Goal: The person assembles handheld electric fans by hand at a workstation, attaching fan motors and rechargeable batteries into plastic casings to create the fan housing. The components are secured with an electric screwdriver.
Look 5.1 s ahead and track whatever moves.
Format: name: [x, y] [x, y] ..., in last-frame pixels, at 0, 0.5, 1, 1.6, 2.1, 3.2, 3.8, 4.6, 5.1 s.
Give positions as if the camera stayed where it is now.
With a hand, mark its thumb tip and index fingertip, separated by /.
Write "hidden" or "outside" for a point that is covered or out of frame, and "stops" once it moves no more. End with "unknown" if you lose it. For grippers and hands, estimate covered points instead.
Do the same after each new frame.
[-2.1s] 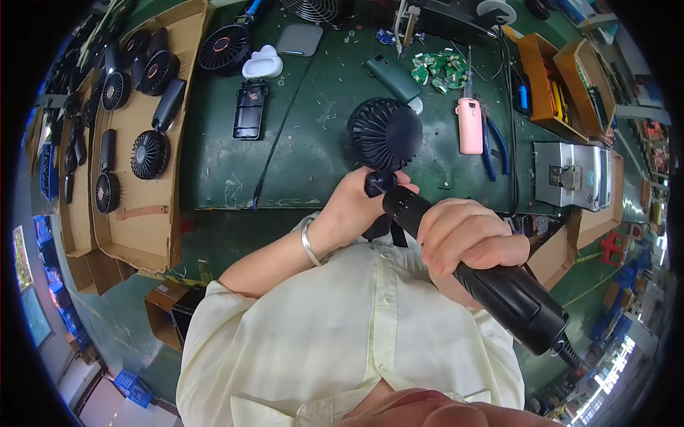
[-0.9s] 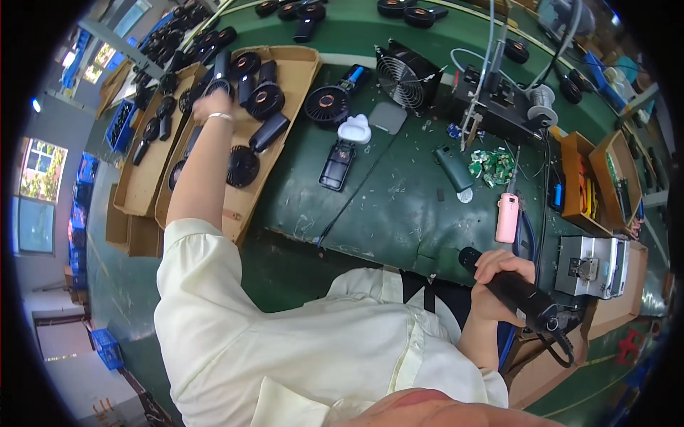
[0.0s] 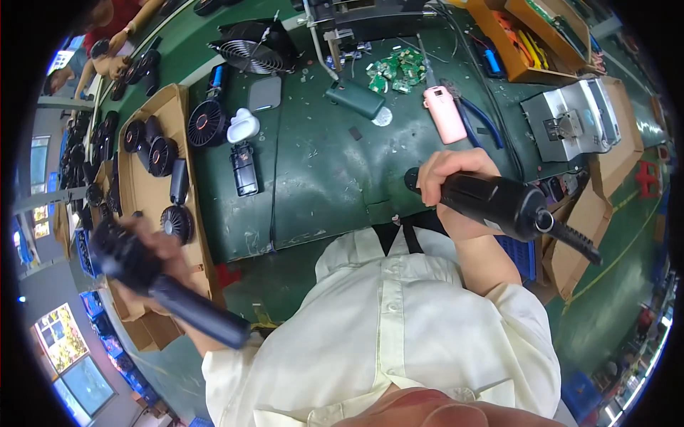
black electric screwdriver: [486, 199] [470, 208] [465, 202] [460, 271] [450, 271] [475, 265] [528, 123] [502, 129] [502, 129]
black handheld fan: [155, 280] [280, 183] [314, 174] [359, 187] [369, 193] [353, 190] [338, 198] [338, 190] [340, 193]
left hand: [123, 280]/[119, 219] [324, 199]/[314, 175] [345, 207]/[341, 175] [369, 220]/[383, 200] [390, 219]/[394, 206] [384, 218]/[385, 199] [357, 206]/[368, 179] [356, 196]/[359, 189] [361, 201]/[361, 190]
right hand: [472, 188]/[443, 168] [442, 189]/[439, 178] [463, 199]/[434, 169] [513, 296]/[475, 250] [485, 279]/[474, 252] [511, 295]/[485, 245] [527, 126]/[518, 122] [371, 213]/[379, 191] [366, 218]/[377, 192]

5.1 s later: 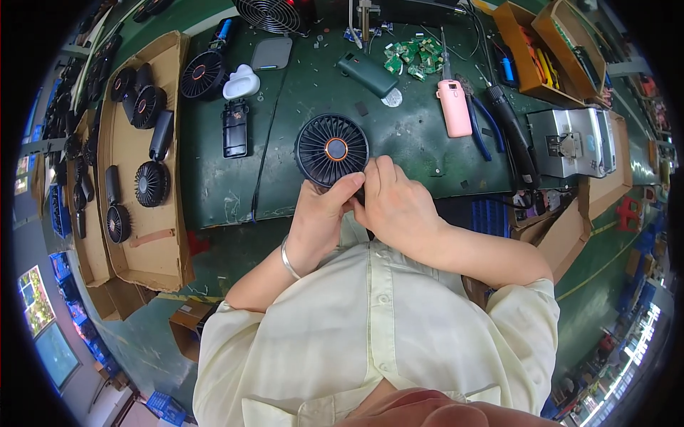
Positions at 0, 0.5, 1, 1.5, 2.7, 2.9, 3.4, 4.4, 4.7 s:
black electric screwdriver: [513, 133] [513, 133] [513, 133] [513, 133] [513, 133] [513, 133] [516, 130] [537, 188] [482, 169]
black handheld fan: [339, 165] [334, 160] [330, 146] [301, 137] [306, 134] [307, 133] [326, 139] [331, 158] [341, 160]
black fan handle cover: hidden [397, 121] [420, 107] [414, 108] [343, 181] [344, 183] [350, 186] hidden hidden
left hand: [357, 177]/[359, 166] [337, 164]/[349, 152] [349, 167]/[363, 149] [319, 149]/[333, 130] [334, 146]/[328, 128] [333, 148]/[329, 128] [352, 168]/[353, 134] [353, 186]/[370, 170] [364, 183]/[378, 167]
right hand: [358, 197]/[374, 172] [382, 144]/[403, 103] [360, 164]/[363, 139] [415, 128]/[429, 101] [347, 198]/[349, 163] [357, 211]/[350, 175] [549, 170]/[520, 153] [622, 231]/[606, 178] [549, 183]/[440, 149]

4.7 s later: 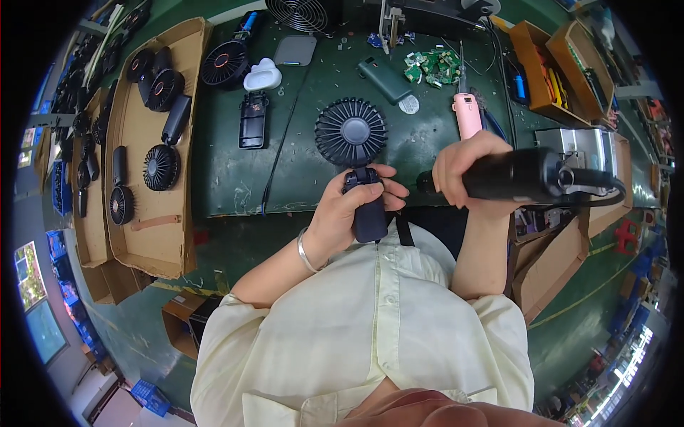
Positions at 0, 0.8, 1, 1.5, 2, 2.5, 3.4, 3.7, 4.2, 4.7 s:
black electric screwdriver: [500, 176] [488, 229] [487, 231] [464, 241] [471, 248] [506, 183] [504, 189] [488, 163] [524, 277] [496, 271]
black handheld fan: [357, 160] [367, 162] [370, 164] [378, 163] [370, 165] [192, 26] hidden hidden hidden hidden
black handheld fan: [141, 72] [141, 72] [141, 72] [141, 72] [141, 72] [141, 72] [136, 87] [288, 125] [390, 166] [393, 171]
left hand: [378, 184]/[392, 171] [388, 189]/[395, 178] [390, 190]/[397, 180] [394, 190]/[401, 181] [388, 195]/[392, 183] [190, 49]/[194, 46] [158, 100]/[156, 88] [312, 161]/[304, 127] [384, 201]/[410, 181] [406, 210]/[408, 193]
right hand: [556, 195]/[457, 156] [461, 224]/[486, 211] [529, 254]/[487, 216] [479, 253]/[479, 228] [535, 289]/[491, 229] [557, 221]/[503, 144] [545, 240]/[487, 154] [533, 195]/[456, 120] [544, 299]/[551, 262] [525, 293]/[526, 262]

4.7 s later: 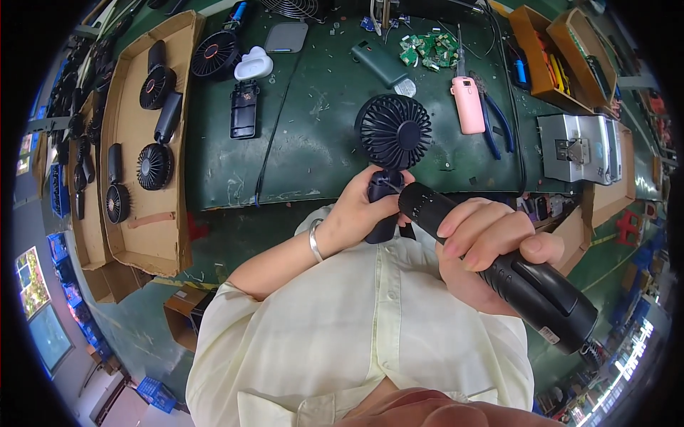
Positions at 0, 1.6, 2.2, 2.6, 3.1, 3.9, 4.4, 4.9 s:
black electric screwdriver: [500, 263] [522, 233] [526, 123] [517, 128] stops
black handheld fan: [390, 158] [378, 156] [355, 155] [353, 150] [357, 154] [341, 144] [340, 130] [334, 123]
left hand: [404, 198]/[406, 180] [401, 193]/[408, 170] [387, 170]/[394, 142] [366, 158]/[373, 142] [380, 167]/[380, 151] [345, 143]/[364, 145] [355, 152]/[374, 136] [350, 144]/[367, 129]
right hand: [531, 286]/[532, 252] [568, 294]/[549, 206] [534, 139]/[514, 136] [372, 183]/[387, 148] [371, 189]/[390, 149] [392, 147]/[421, 102] [380, 156]/[389, 134] [370, 161]/[375, 151]

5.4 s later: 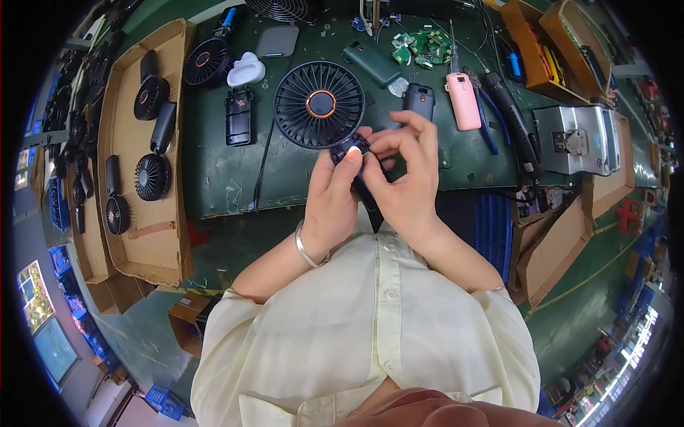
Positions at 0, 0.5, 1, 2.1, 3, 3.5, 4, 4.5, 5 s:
black electric screwdriver: [514, 122] [514, 122] [514, 122] [530, 118] [511, 224] [487, 241] [470, 254] [453, 254] [503, 176]
black handheld fan: [335, 128] [319, 119] [309, 118] [352, 123] [362, 143] [365, 148] [375, 148] [375, 147] [192, 38]
black fan handle cover: [418, 107] [423, 109] [353, 155] [361, 169] hidden hidden hidden hidden hidden
left hand: [353, 148]/[368, 132] [335, 134]/[349, 115] [326, 131]/[330, 112] [367, 151]/[366, 129] [387, 175]/[395, 160] [387, 183]/[393, 168] [390, 176]/[400, 170] [391, 176]/[397, 173] [185, 67]/[177, 56]
right hand: [368, 162]/[379, 153] [421, 132]/[439, 106] [358, 177]/[366, 141] [574, 168]/[561, 144] [545, 249]/[526, 201] [467, 256]/[467, 228] [467, 276]/[480, 244] [446, 280]/[455, 245] [554, 216]/[491, 130]

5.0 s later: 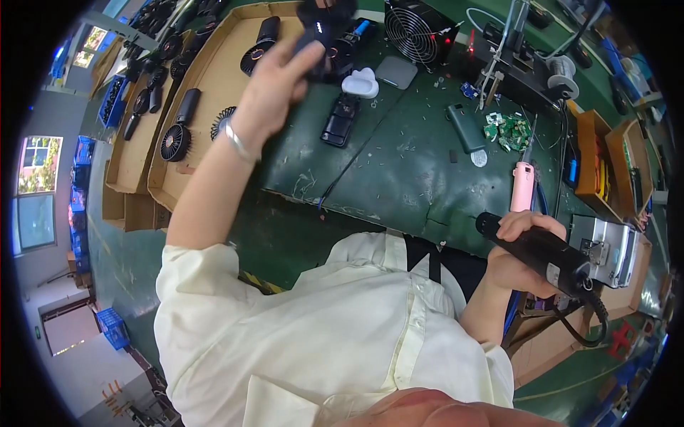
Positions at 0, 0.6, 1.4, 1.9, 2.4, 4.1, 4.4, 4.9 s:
black electric screwdriver: [537, 253] [532, 261] [525, 263] [530, 259] [533, 257] [510, 306] [517, 311] [446, 319]
black handheld fan: [320, 30] outside hidden hidden hidden hidden hidden hidden
black handheld fan: [261, 50] [253, 60] [402, 183] [421, 173] [423, 180] [438, 207] [434, 204] [432, 230]
left hand: [316, 54]/[306, 39] [263, 61]/[252, 74] [409, 216]/[406, 174] [425, 205]/[433, 182] [429, 219]/[438, 188] [444, 246]/[445, 230] [442, 239]/[443, 228] [429, 261]/[437, 250]
right hand: [563, 296]/[537, 216] [546, 312]/[525, 224] [520, 260]/[523, 232] [528, 250]/[523, 224] [551, 281]/[526, 221] [544, 333]/[530, 297] [545, 334]/[535, 299] [455, 233]/[476, 187]

